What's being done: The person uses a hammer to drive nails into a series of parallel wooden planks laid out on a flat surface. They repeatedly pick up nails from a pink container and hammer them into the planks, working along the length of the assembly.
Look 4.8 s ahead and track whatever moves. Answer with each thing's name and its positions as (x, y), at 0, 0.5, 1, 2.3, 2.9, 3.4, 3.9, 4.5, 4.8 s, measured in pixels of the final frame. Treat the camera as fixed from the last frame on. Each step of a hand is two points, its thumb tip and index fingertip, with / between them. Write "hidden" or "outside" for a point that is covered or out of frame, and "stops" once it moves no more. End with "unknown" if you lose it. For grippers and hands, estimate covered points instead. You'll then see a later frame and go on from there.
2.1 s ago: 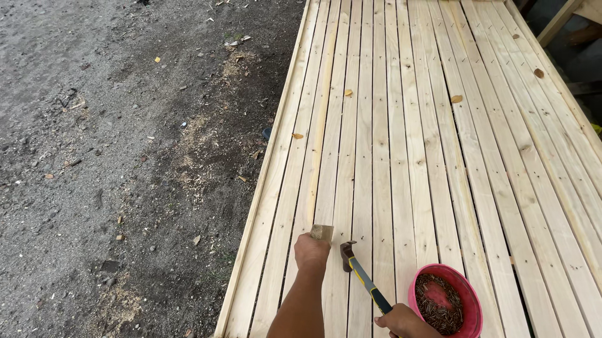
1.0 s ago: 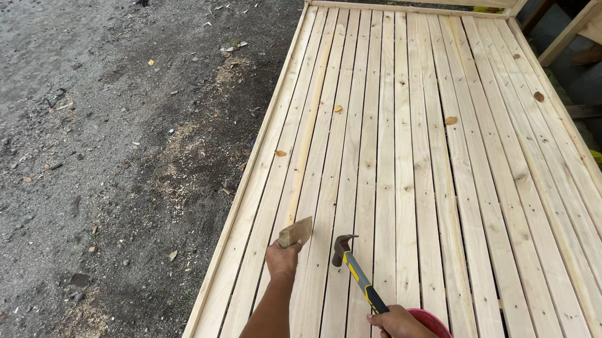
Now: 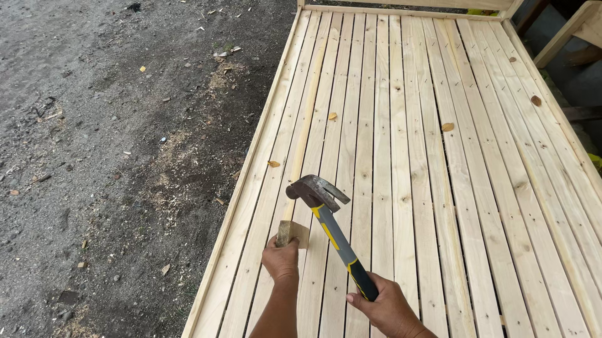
claw hammer with grey, yellow and black handle: (337, 238) (329, 246) (336, 254) (344, 264) (347, 260) (349, 266) (347, 256) (354, 244) (345, 244)
wooden wedge: (293, 235) (301, 232) (302, 234) (305, 242) (305, 239) (313, 238) (314, 227) stops
left hand: (297, 238)/(286, 236) (315, 233)/(301, 226) (320, 237)/(307, 230) (303, 257)/(301, 230) (306, 263)/(307, 233) (307, 272)/(316, 238) (306, 261)/(317, 228) stops
right hand: (347, 295)/(359, 297) (352, 301)/(363, 303) (360, 309)/(369, 308) (372, 317)/(378, 313) (366, 314)/(378, 317) (356, 324)/(368, 334) (351, 313)/(365, 325) (353, 297)/(366, 313) (348, 299)/(362, 313)

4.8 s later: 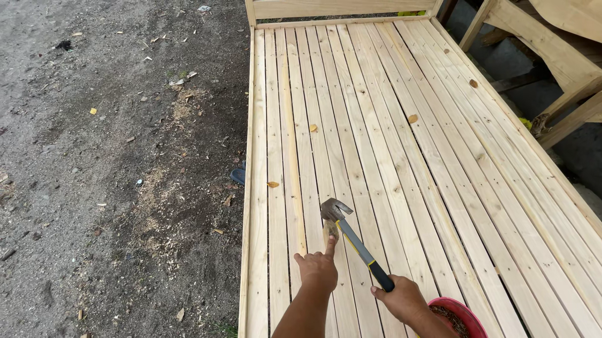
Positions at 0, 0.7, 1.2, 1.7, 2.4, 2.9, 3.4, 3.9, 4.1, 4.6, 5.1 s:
claw hammer with grey, yellow and black handle: (357, 242) (354, 249) (371, 242) (365, 240) (379, 286) (372, 326) (384, 245) (377, 287) (368, 303) (383, 293) (387, 287)
wooden wedge: (330, 231) (328, 235) (328, 235) (328, 235) (326, 225) (322, 220) (323, 228) (323, 223) stops
left hand: (325, 270)/(330, 235) (319, 270)/(318, 245) (312, 269)/(310, 250) (312, 264)/(309, 252) (325, 255)/(327, 225) (321, 249)/(324, 223) (306, 272)/(300, 245) (318, 250)/(321, 222) stops
right hand: (372, 290)/(387, 298) (372, 296)/(384, 302) (373, 281)/(384, 290) (376, 288)/(388, 294) (385, 333)/(395, 334) outside (376, 287)/(388, 296) (381, 331)/(391, 331) outside (372, 331)/(382, 332) (375, 325)/(386, 329)

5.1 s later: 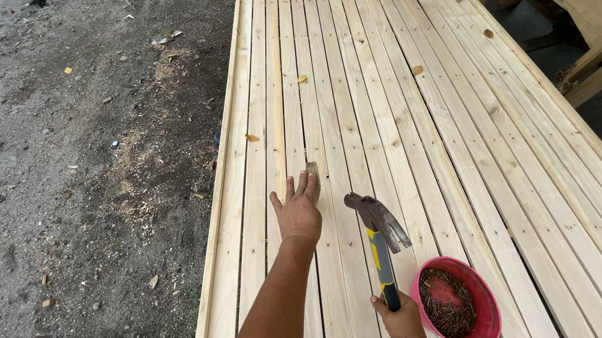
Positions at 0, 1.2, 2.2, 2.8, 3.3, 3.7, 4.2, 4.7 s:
claw hammer with grey, yellow and black handle: (380, 254) (356, 280) (371, 267) (350, 253) (345, 249) (345, 245) (351, 254) (361, 241)
wooden wedge: (313, 178) (310, 178) (311, 229) (308, 240) (314, 229) (318, 234) (316, 229) (318, 219)
left hand: (301, 205)/(310, 173) (305, 210)/(307, 176) (311, 203)/(303, 206) (321, 233)/(307, 225) (322, 207)/(324, 219) (329, 221)/(324, 233) (326, 218)/(322, 230) (326, 208)/(327, 226)
right hand: (365, 295)/(377, 299) (366, 329)/(379, 326) (365, 317)/(382, 322) (353, 300)/(370, 306) (358, 294)/(375, 297) (360, 291)/(375, 295) (367, 297)/(384, 298) (368, 287)/(382, 293)

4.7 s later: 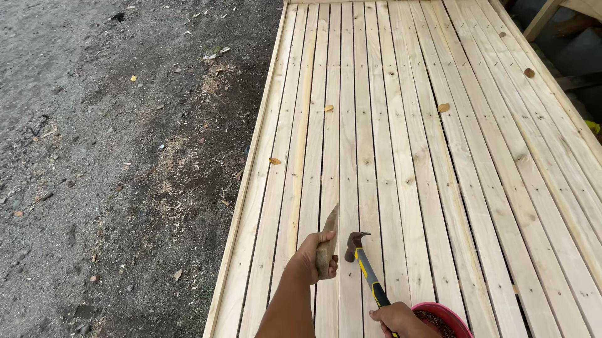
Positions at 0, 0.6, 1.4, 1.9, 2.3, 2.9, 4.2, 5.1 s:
claw hammer with grey, yellow and black handle: (367, 269) (372, 267) (369, 270) (369, 253) (370, 256) (372, 237) (374, 246) (371, 265)
wooden wedge: (327, 242) (327, 258) (325, 226) (341, 197) (332, 204) (336, 216) (336, 221) (336, 214)
left hand: (334, 234)/(334, 251) (329, 249)/(332, 265) (324, 218)/(319, 215) (351, 222)/(335, 202) (350, 217)/(326, 192) (351, 233)/(331, 200) stops
right hand: (368, 316)/(379, 325) (378, 316)/(390, 323) (374, 318)/(386, 324) (380, 303)/(393, 306) (388, 306)/(399, 303) (383, 288)/(393, 291) (393, 300)/(402, 301) (393, 314)/(402, 316)

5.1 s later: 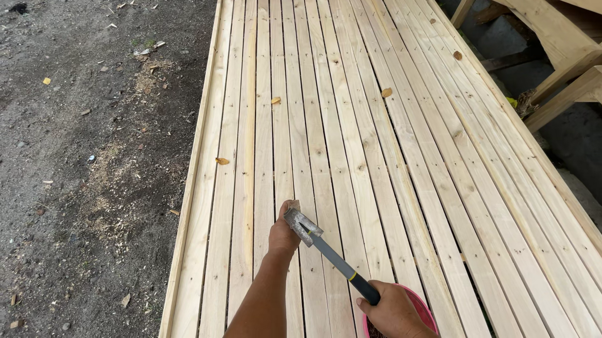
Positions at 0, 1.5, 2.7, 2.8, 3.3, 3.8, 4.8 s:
claw hammer with grey, yellow and black handle: (333, 256) (352, 283) (340, 304) (343, 299) (344, 295) (346, 296) (353, 298)
wooden wedge: (293, 209) (305, 206) stops
left hand: (307, 226)/(291, 197) (314, 210)/(301, 194) stops
right hand: (358, 301)/(366, 302) (338, 331)/(350, 331) outside outside outside outside outside/(366, 337)

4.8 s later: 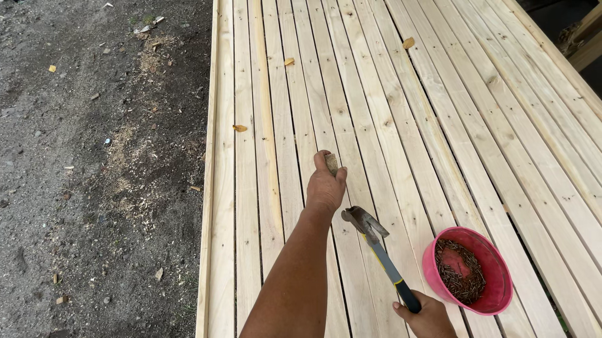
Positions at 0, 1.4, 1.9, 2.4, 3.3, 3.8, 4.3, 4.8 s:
claw hammer with grey, yellow and black handle: (384, 259) (396, 238) (402, 242) (403, 249) (410, 235) (392, 233) (394, 236) (381, 232)
wooden wedge: (332, 164) (325, 194) (327, 208) (323, 206) (320, 209) (334, 211) (331, 221) (333, 221)
left hand: (342, 169)/(325, 154) (343, 210)/(334, 191) (339, 200)/(329, 210) (328, 188)/(325, 199) (316, 193)/(329, 214) (335, 199)/(342, 217) (330, 213)/(339, 224) (330, 211)/(340, 226)
right hand: (388, 301)/(400, 296) (398, 289)/(412, 296) (415, 290)/(432, 296) (423, 296)/(433, 294) (413, 276)/(424, 282) (396, 278)/(412, 286) (398, 281)/(413, 289) (394, 275)/(408, 281)

